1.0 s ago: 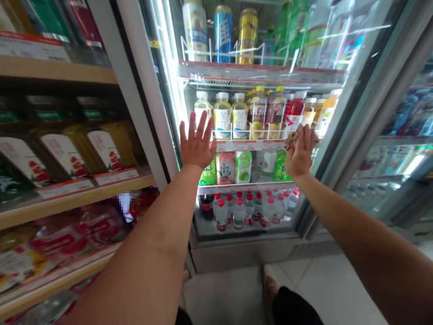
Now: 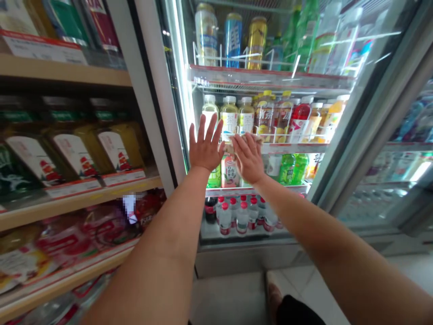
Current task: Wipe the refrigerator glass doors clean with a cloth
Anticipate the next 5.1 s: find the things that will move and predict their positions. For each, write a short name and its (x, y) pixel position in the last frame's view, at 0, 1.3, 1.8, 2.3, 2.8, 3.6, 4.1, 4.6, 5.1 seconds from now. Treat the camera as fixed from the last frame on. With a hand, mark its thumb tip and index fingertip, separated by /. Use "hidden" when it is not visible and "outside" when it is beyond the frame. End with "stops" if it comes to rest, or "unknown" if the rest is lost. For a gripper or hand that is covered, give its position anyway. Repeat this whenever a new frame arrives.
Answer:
beige patterned cloth: (244, 142) (269, 155) (296, 152) (326, 148) (336, 147) (285, 148) (254, 138) (238, 135) (263, 151)
right hand: (237, 149)/(231, 133) (267, 154)/(260, 138) (295, 154)/(294, 138) (323, 154)/(334, 139) (330, 155)/(345, 144) (280, 156)/(282, 138) (250, 152)/(246, 136) (231, 143)/(224, 128) (260, 150)/(253, 134)

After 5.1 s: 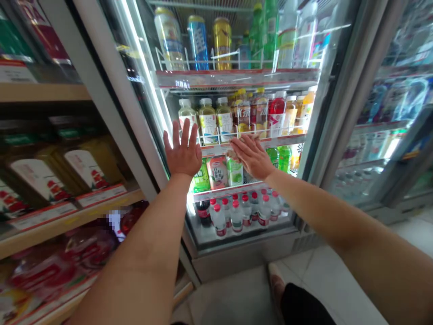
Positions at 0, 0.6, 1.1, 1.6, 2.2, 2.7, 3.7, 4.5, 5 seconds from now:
beige patterned cloth: (242, 150) (273, 129) (299, 131) (307, 140) (269, 155) (236, 159) (230, 135) (240, 143) (246, 147)
left hand: (199, 146)/(196, 123) (201, 145)/(195, 123) (199, 146)/(195, 123) (199, 146)/(196, 123) (198, 146)/(197, 123) (197, 146)/(197, 125) (197, 146)/(198, 126) (114, 200)/(136, 190) (198, 146)/(202, 126)
right hand: (240, 148)/(230, 135) (272, 142)/(271, 125) (295, 144)/(304, 128) (303, 147)/(317, 134) (267, 157)/(265, 140) (237, 164)/(226, 152) (229, 151)/(224, 132) unknown

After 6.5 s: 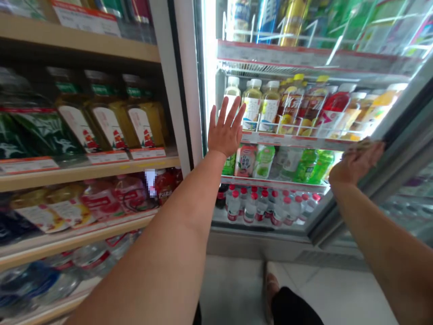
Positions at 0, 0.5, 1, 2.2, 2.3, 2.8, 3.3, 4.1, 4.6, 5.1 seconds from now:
beige patterned cloth: (361, 147) (296, 134) (264, 125) (317, 138) (309, 156) (337, 151) (380, 151) (334, 151) (299, 116) (284, 109)
left hand: (238, 129)/(246, 105) (238, 129)/(246, 106) (239, 128)/(247, 106) (239, 129)/(247, 104) (239, 129)/(246, 105) (240, 128)/(247, 104) (241, 128)/(245, 104) (242, 127)/(248, 103) (246, 131)/(250, 97) unknown
right hand: (349, 158)/(374, 141) (292, 148)/(302, 128) (260, 138)/(260, 118) (309, 151)/(316, 131) (308, 157)/(312, 139) (333, 158)/(348, 141) (358, 150)/(383, 146) (328, 152)/(344, 135) (296, 129)/(301, 112) (282, 123)/(285, 104)

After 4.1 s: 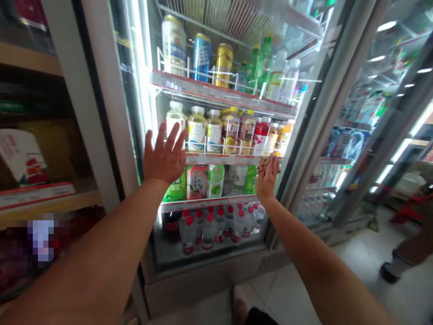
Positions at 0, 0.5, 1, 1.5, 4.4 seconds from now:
beige patterned cloth: (265, 165) (236, 140) (222, 134) (242, 147) (305, 249)
glass refrigerator door: (227, 128) (227, 128) (227, 128) (227, 128) (245, 142)
right hand: (262, 167)/(269, 153) (235, 151)/(237, 136) (222, 146)/(222, 130) (244, 157)/(247, 140) (302, 243)/(310, 246)

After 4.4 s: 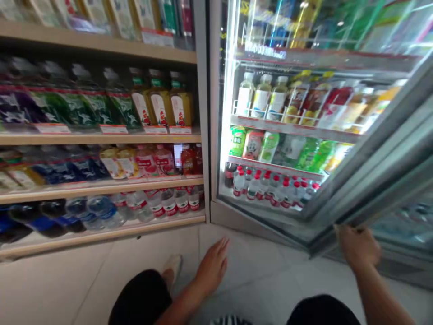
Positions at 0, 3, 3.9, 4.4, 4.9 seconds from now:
beige patterned cloth: (344, 229) outside hidden hidden hidden
glass refrigerator door: (304, 108) hidden hidden hidden (70, 70)
right hand: (341, 223)/(353, 231) outside unknown

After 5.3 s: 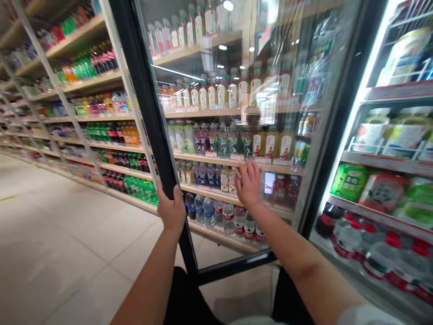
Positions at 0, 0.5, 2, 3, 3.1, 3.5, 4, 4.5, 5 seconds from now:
beige patterned cloth: (241, 173) (244, 177) (240, 196) (245, 184) (240, 194) (242, 185) (243, 180) (247, 170) (247, 140)
glass refrigerator door: (240, 117) (242, 121) (239, 117) (228, 144) stops
left hand: (176, 186)/(159, 180) (204, 200)/(194, 185) (207, 191)/(204, 177) (216, 181)/(209, 163) (217, 184)/(210, 166) (216, 188)/(207, 172) (213, 176)/(208, 158) (220, 145)/(211, 119) (230, 127)/(227, 99)
right hand: (238, 179)/(236, 168) (239, 189)/(237, 179) (243, 198)/(236, 187) (250, 185)/(245, 173) (245, 192)/(236, 180) (245, 186)/(234, 177) (245, 186)/(238, 174) (245, 177)/(240, 162) (255, 142)/(243, 133)

